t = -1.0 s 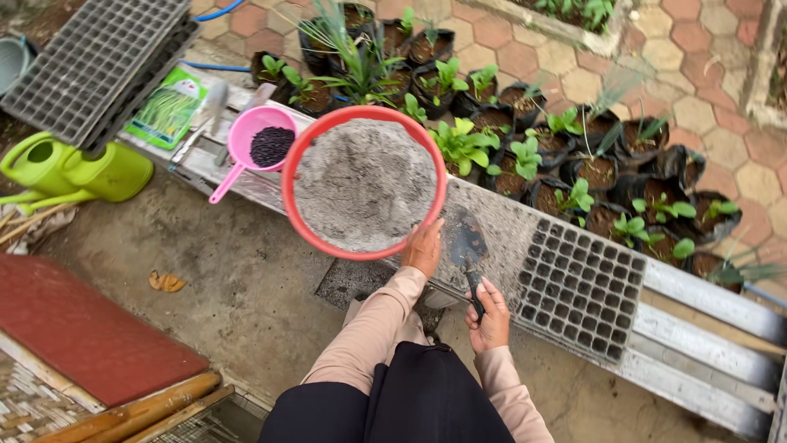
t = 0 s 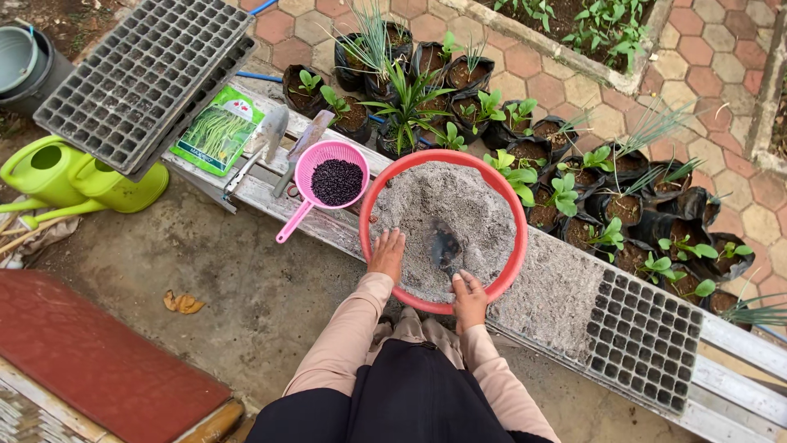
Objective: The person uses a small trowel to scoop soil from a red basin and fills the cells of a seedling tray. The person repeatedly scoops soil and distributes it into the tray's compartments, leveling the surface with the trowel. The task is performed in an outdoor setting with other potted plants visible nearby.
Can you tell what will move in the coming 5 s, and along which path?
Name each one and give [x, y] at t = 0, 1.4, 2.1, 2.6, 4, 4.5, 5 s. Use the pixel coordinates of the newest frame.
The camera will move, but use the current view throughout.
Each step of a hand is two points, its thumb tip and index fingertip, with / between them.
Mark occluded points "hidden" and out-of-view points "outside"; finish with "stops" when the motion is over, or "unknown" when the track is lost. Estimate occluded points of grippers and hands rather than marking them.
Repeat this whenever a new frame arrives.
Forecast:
small dark trowel with black handle: [448, 257] [437, 261] [494, 272] [588, 350] [609, 331] [608, 335] [610, 328]
left hand: [392, 258]/[402, 235] [397, 257]/[406, 232] [462, 245]/[458, 218] [550, 305]/[553, 279] [579, 301]/[576, 275] [577, 336]/[576, 308] [582, 326]/[583, 300]
right hand: [455, 277]/[457, 271] [450, 271]/[448, 271] [508, 294]/[502, 287] [595, 376]/[591, 367] [611, 359]/[611, 352] [612, 371]/[611, 364] [612, 355]/[617, 349]

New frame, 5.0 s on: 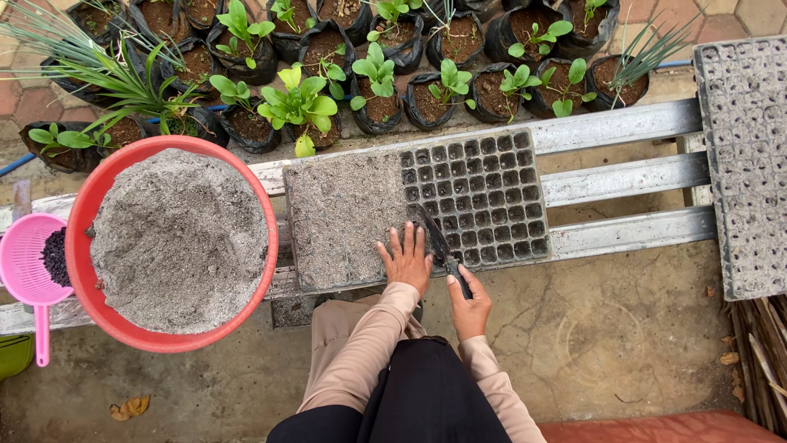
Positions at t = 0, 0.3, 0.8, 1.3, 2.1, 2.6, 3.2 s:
small dark trowel with black handle: [443, 250] [451, 244] [427, 243] [279, 291] [236, 307] [237, 289] [225, 284]
left hand: [430, 257]/[419, 229] [432, 265]/[423, 237] [388, 254]/[372, 229] [270, 289]/[243, 269] [213, 319]/[191, 299] [215, 300]/[194, 283] [210, 300]/[195, 281]
right hand: [452, 278]/[460, 266] [463, 278]/[468, 266] [447, 282]/[445, 270] [305, 324]/[306, 307] [254, 319]/[258, 318] [252, 301]/[258, 296] [236, 298]/[246, 290]

